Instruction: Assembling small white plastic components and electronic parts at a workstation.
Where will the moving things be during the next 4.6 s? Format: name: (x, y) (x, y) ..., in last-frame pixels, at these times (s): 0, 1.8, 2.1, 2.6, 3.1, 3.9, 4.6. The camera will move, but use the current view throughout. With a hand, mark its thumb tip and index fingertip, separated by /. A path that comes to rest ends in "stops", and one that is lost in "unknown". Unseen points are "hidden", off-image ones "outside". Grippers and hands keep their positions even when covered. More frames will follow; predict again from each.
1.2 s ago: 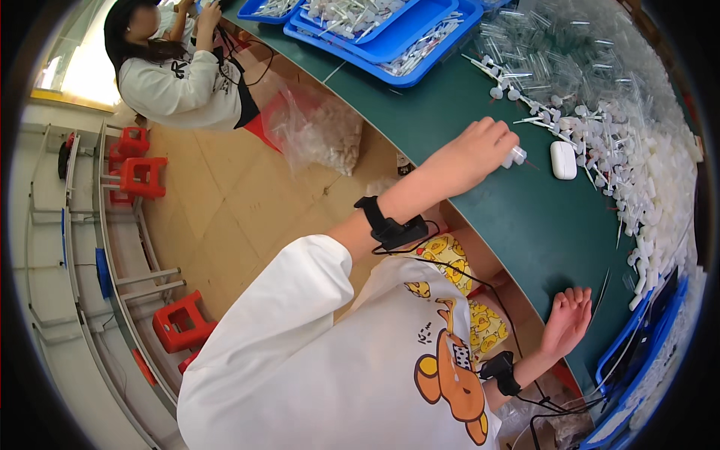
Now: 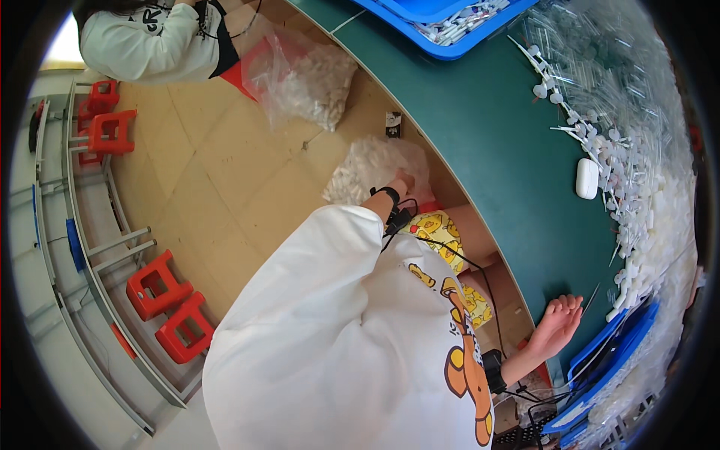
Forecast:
left hand: (404, 191)/(404, 189) (374, 183)/(372, 185) (430, 213)/(436, 214) (524, 301)/(523, 302) (541, 286)/(535, 289) (546, 281)/(538, 281) (555, 283)/(551, 278)
right hand: (579, 312)/(576, 311) (580, 318)/(578, 315) (574, 321)/(572, 313) (541, 356)/(546, 341) (527, 362)/(533, 353) (416, 317)/(412, 316) (449, 320)/(444, 322)

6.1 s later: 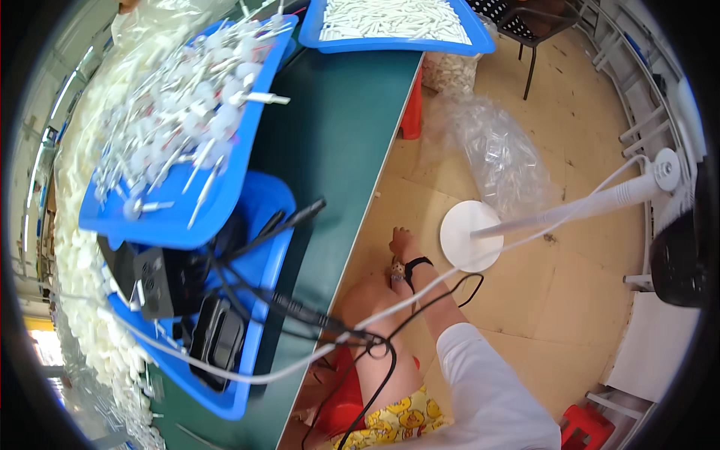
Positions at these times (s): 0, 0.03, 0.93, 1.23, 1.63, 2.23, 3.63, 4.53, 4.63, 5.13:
left hand: outside outside (248, 449)/(235, 438) (256, 446)/(242, 434) (269, 439)/(253, 427) outside/(254, 449) outside outside outside outside
right hand: (394, 241)/(396, 234) (392, 241)/(394, 233) (366, 226)/(369, 214) (369, 217)/(373, 204) (370, 216)/(373, 206) (366, 237)/(368, 234) outside outside outside outside/(344, 446)

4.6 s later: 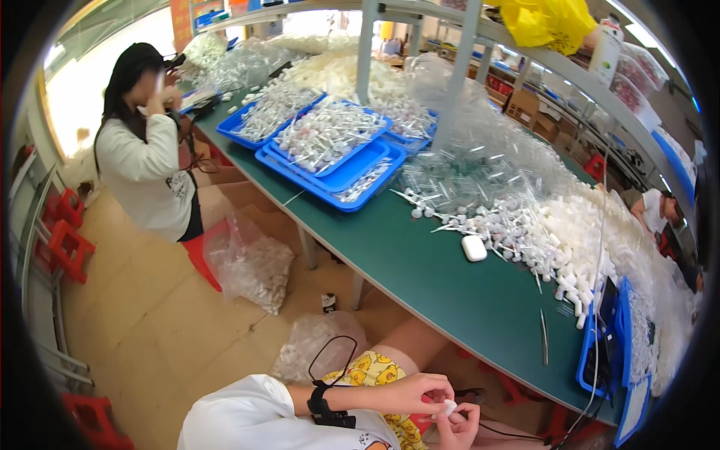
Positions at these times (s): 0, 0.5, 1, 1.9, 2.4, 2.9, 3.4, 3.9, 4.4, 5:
white cylindrical plastic cap: (449, 408) (429, 387) (427, 367) (405, 335) (387, 306) (387, 256) (375, 221) (379, 221) (378, 223) (393, 228)
left hand: (446, 407)/(449, 403) (429, 386)/(433, 382) (427, 362)/(421, 364) (408, 327)/(412, 328) (386, 296)/(392, 294) (393, 268)/(393, 246) (383, 232)/(376, 209) (378, 234)/(373, 202) (372, 236)/(371, 207) (366, 235)/(367, 223)
right hand: (442, 415)/(456, 409) (455, 429)/(465, 419) (481, 416)/(487, 409) (513, 387)/(512, 377) (557, 402)/(553, 389) (578, 403)/(562, 383) (548, 404)/(549, 379) (541, 395)/(548, 374) (538, 411)/(543, 383) (519, 404)/(537, 374)

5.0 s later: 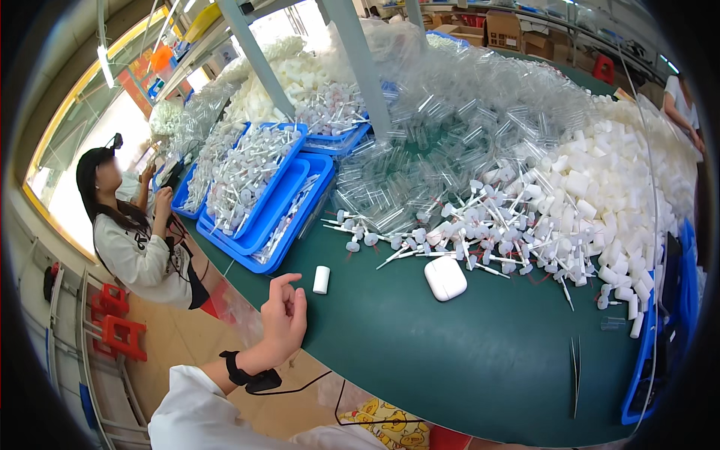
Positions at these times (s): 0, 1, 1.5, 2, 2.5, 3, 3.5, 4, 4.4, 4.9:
left hand: (300, 291)/(296, 276) (302, 295)/(298, 283) (303, 295)/(300, 285) (304, 297)/(302, 287) (306, 296)/(303, 287) (296, 300)/(297, 293) (295, 290)/(296, 282) (301, 294)/(301, 285) (309, 297)/(308, 289) (326, 295)/(322, 278)
right hand: outside/(549, 441) outside/(529, 417) (486, 437)/(513, 408) (480, 428)/(499, 408) (472, 414)/(481, 401) (501, 444)/(507, 438) outside (608, 394)/(639, 378) (575, 403)/(599, 386) (576, 398)/(584, 387)

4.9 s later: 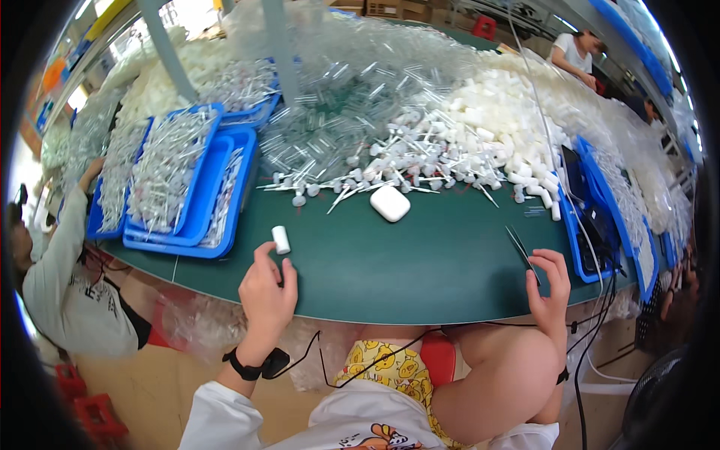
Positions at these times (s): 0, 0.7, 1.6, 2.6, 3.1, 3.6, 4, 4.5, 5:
white cylindrical plastic cap: (280, 240) (374, 227) (384, 229) stops
white cylindrical plastic cap: hidden hidden hidden hidden (430, 164) (403, 174) (404, 180) (409, 191) (406, 194)
white stem with gray disc and red wire: hidden hidden hidden hidden (478, 185) (481, 196) (483, 207) (485, 221) (487, 236)
left hand: (280, 263)/(271, 248) (395, 267)/(381, 247) (389, 210)/(376, 192) (386, 211)/(375, 190) (404, 178)/(405, 150) (400, 173)/(400, 156) (401, 178)/(401, 161) (407, 183)/(410, 169) (409, 194)/(412, 177)
right hand: (538, 272)/(540, 260) (426, 194)/(423, 186) (432, 194)/(420, 180) (473, 140)/(485, 143) (446, 162)/(440, 163) (457, 160)/(446, 167) (586, 171)/(584, 168) (572, 172)/(573, 165) (474, 240)/(466, 231)

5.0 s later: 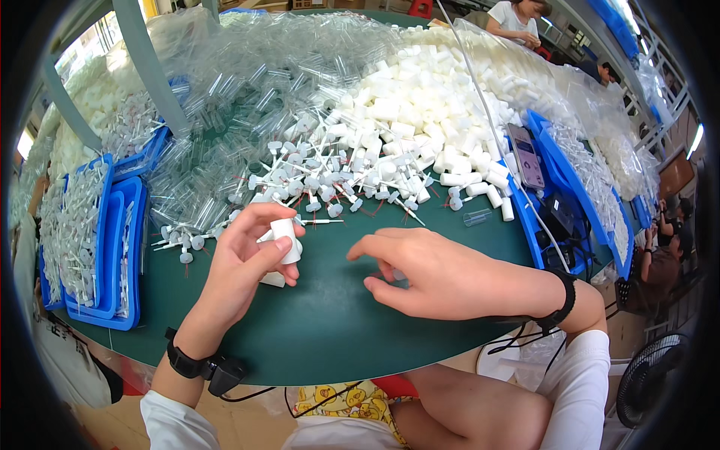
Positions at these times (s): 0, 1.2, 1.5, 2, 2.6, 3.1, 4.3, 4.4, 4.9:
white cylindrical plastic cap: (286, 240) (302, 241) (299, 236) (289, 233) (307, 246) stops
white stem with gray disc and red wire: (399, 273) (286, 221) (286, 192) (300, 233) (308, 246) (307, 251) (309, 245) stops
left hand: (287, 241)/(292, 214) (294, 241)/(296, 206) (291, 239)/(299, 206) (297, 243)/(294, 213) (299, 238)/(310, 216) (305, 236)/(321, 220) (302, 231)/(321, 213) (303, 232)/(321, 214) (303, 234)/(314, 223)
right hand: (379, 284)/(372, 269) (309, 205)/(287, 190) (298, 158)/(271, 174) (305, 207)/(283, 201) (310, 232)/(291, 219) (306, 241)/(289, 227) (319, 232)/(302, 210) (319, 232)/(302, 211) (311, 229)/(299, 213)

